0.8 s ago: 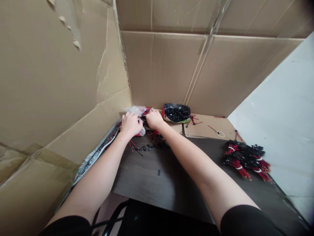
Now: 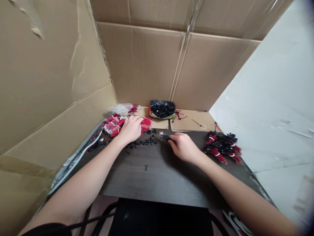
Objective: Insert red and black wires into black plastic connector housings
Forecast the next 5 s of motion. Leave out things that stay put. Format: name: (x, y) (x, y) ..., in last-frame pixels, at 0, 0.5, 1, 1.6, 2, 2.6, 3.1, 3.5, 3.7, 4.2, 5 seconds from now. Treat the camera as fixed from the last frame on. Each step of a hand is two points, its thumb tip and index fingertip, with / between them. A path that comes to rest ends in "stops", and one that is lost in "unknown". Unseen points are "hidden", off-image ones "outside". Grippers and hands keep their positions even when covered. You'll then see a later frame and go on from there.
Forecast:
bunch of black wires: (166, 137) (166, 149) (164, 152) (164, 153) (164, 153) (164, 153) (166, 151) (178, 144) stops
bunch of red wires: (146, 123) (146, 123) (146, 123) (146, 127) (146, 128) (145, 127) (146, 120) (165, 144) (165, 148) (165, 153) (165, 153)
left hand: (140, 125)/(144, 121) (141, 126)/(147, 119) (146, 126)/(149, 120) (145, 126)/(147, 124) (144, 126)/(147, 127) (142, 124)/(143, 127) (144, 119)/(147, 118) (163, 147)/(162, 153) (163, 151)/(160, 156) (165, 158)/(161, 157) (161, 160)/(163, 154)
right hand: (170, 141)/(171, 146) (170, 154)/(171, 153) (168, 157)/(169, 156) (168, 158)/(169, 157) (168, 158)/(170, 158) (168, 158)/(170, 158) (171, 156)/(172, 156) (181, 150)/(183, 150) stops

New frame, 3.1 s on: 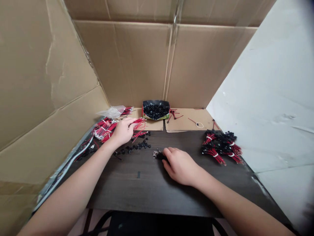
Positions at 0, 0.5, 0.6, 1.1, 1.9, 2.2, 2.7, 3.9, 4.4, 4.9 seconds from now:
bunch of black wires: (159, 155) (173, 147) (174, 148) (174, 147) (174, 147) (172, 149) (166, 152) (164, 156) (166, 158) (169, 162)
bunch of red wires: (138, 123) (159, 148) (159, 152) (158, 158) (158, 158) (158, 159) (158, 158) (155, 161) stops
left hand: (136, 123)/(140, 121) (156, 151)/(156, 158) (156, 155)/(154, 161) (158, 164)/(155, 162) (153, 166)/(156, 159) (155, 168)/(156, 165) (161, 165)/(155, 153) (150, 155)/(149, 155) (148, 151)/(147, 154) (162, 144)/(157, 147)
right hand: (165, 160)/(166, 160) (176, 153)/(179, 153) (177, 153)/(179, 153) (177, 153)/(179, 153) (176, 153)/(179, 153) (174, 155)/(178, 155) (167, 157)/(170, 157) (167, 158)/(172, 163) (166, 151)/(173, 153) (159, 152)/(158, 149)

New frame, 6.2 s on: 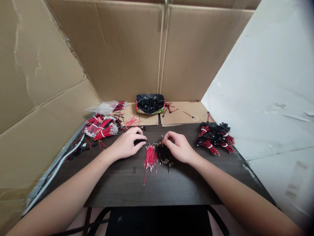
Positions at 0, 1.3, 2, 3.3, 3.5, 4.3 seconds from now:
single black wire: (162, 138) (158, 144) (158, 145) stops
left hand: (145, 142)/(148, 140) (155, 143)/(154, 138) (156, 144)/(154, 140) (157, 144)/(157, 142) stops
right hand: (164, 140)/(165, 143) (160, 145)/(160, 148) (161, 145)/(159, 148) (162, 145)/(161, 149) stops

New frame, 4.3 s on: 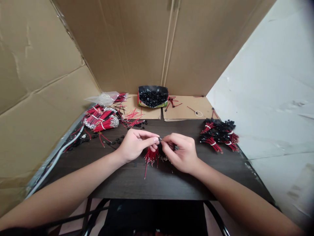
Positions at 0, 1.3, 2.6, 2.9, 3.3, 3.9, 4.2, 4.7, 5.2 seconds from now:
black connector housing: (160, 139) (144, 124) (154, 136) (154, 135) (155, 135) (158, 138) stops
single black wire: (162, 142) (151, 131) (160, 139) (160, 139) (160, 140) (162, 143) hidden hidden hidden
left hand: (161, 141)/(160, 139) (145, 124)/(143, 124) (155, 133)/(154, 135) (155, 134)/(155, 133) (157, 135)/(156, 133) (159, 139)/(158, 137) stops
right hand: (164, 142)/(163, 147) (162, 142)/(160, 139) (162, 139)/(163, 137) (163, 138)/(161, 130) (160, 140)/(160, 137) (158, 143)/(161, 137) (157, 146)/(161, 138) (158, 147)/(162, 138) (158, 147)/(163, 141)

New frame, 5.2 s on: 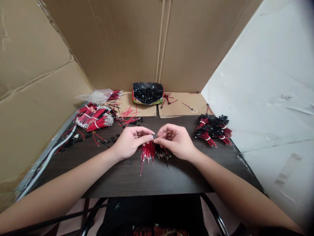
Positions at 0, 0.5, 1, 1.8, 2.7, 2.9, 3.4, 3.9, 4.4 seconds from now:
single red wire: hidden (160, 144) (161, 146) (162, 150) (160, 152) (160, 153) (157, 138) (156, 138) hidden
right hand: (153, 143)/(158, 137) (153, 146)/(158, 139) (153, 146)/(159, 138) (154, 148)/(159, 137) (154, 148)/(163, 134) (153, 148)/(163, 136) (153, 146)/(161, 136) (154, 138)/(157, 142) (153, 140)/(157, 144)

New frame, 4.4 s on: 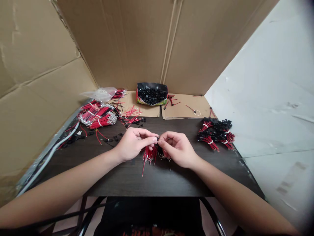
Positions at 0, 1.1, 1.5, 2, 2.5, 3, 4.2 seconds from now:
black connector housing: (158, 138) (156, 137) (150, 128) (149, 124) (156, 107) (153, 116) (170, 118)
single black wire: hidden hidden (154, 133) (154, 129) (159, 112) (158, 118) hidden
single red wire: hidden (158, 139) (155, 132) (155, 127) (159, 111) (158, 118) hidden
left hand: (159, 141)/(159, 139) (157, 137)/(156, 135) (151, 129)/(150, 126) (150, 126)/(148, 122) (158, 111)/(155, 109) (153, 116)/(151, 114) (150, 123)/(152, 123)
right hand: (157, 141)/(160, 145) (157, 140)/(160, 145) (159, 138)/(162, 142) (159, 135)/(159, 133) (160, 116)/(157, 117) (160, 122)/(159, 126) (170, 121)/(174, 122)

